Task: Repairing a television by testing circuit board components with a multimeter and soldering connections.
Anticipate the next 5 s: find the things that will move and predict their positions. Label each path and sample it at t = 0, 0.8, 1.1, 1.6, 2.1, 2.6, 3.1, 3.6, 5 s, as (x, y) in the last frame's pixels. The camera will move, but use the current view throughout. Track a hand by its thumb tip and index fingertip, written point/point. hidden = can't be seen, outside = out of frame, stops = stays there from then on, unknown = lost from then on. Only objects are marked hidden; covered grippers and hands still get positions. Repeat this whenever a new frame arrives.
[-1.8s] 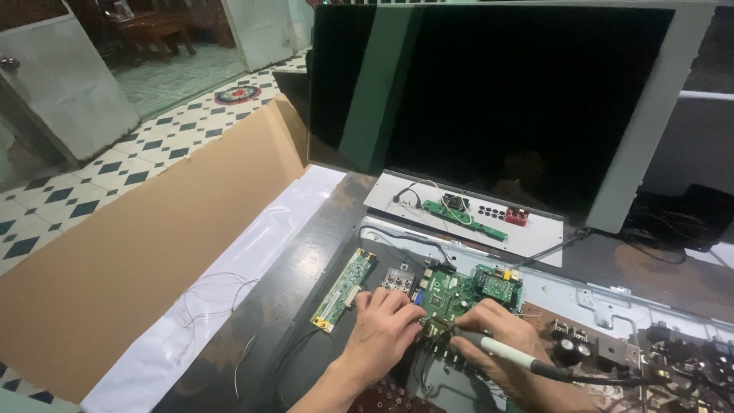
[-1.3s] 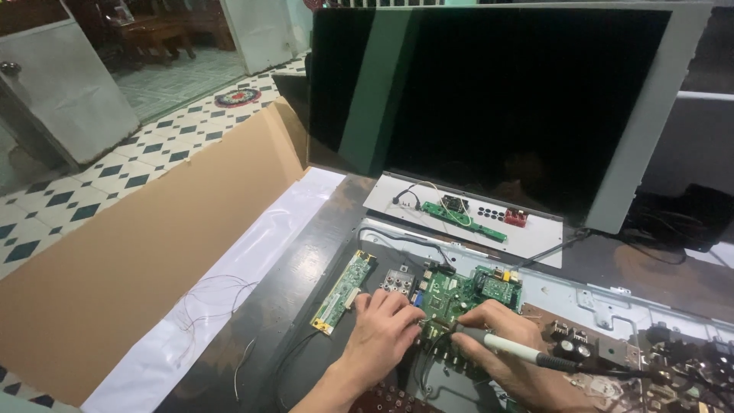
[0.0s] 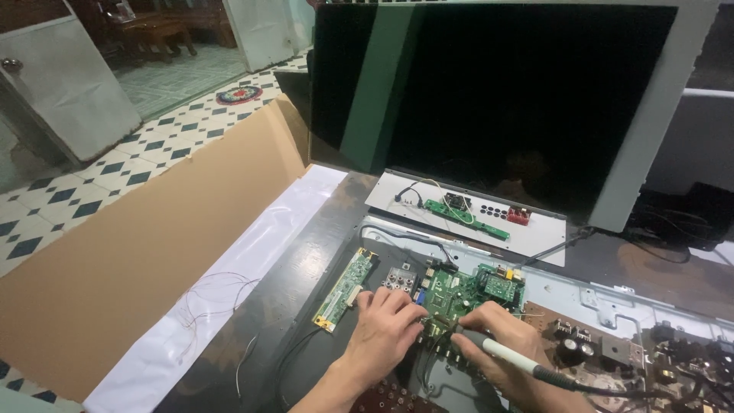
white-handled soldering iron: (502, 352) (504, 350) (502, 351) (505, 348) (505, 348) (506, 347) (506, 349) (505, 348) (509, 384)
right hand: (455, 339)/(463, 332) (457, 339)/(460, 331) (455, 337)/(463, 333) (458, 335)/(464, 331) (456, 338)/(461, 329) (457, 335)/(463, 327) (458, 336)/(462, 329) (456, 338)/(461, 329) (464, 361)/(465, 346)

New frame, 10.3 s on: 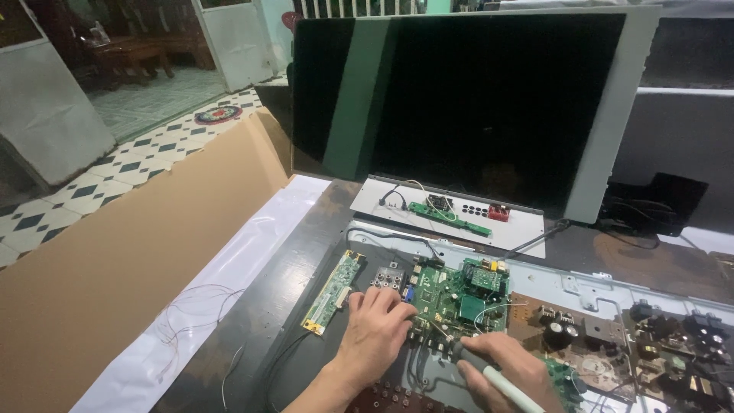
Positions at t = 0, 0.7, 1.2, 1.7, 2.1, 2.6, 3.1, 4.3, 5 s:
thin solder wire: (415, 318) (415, 316) (415, 317) (405, 308) (402, 310) (406, 310) (398, 305) (406, 311) (410, 314)
left hand: (407, 323)/(410, 315) (407, 323)/(410, 315) (407, 323)/(410, 314) (394, 309)/(400, 304) (396, 311)/(395, 309) (399, 307)/(398, 310) (388, 293)/(389, 298) (399, 312)/(396, 310) (402, 312)/(398, 314)

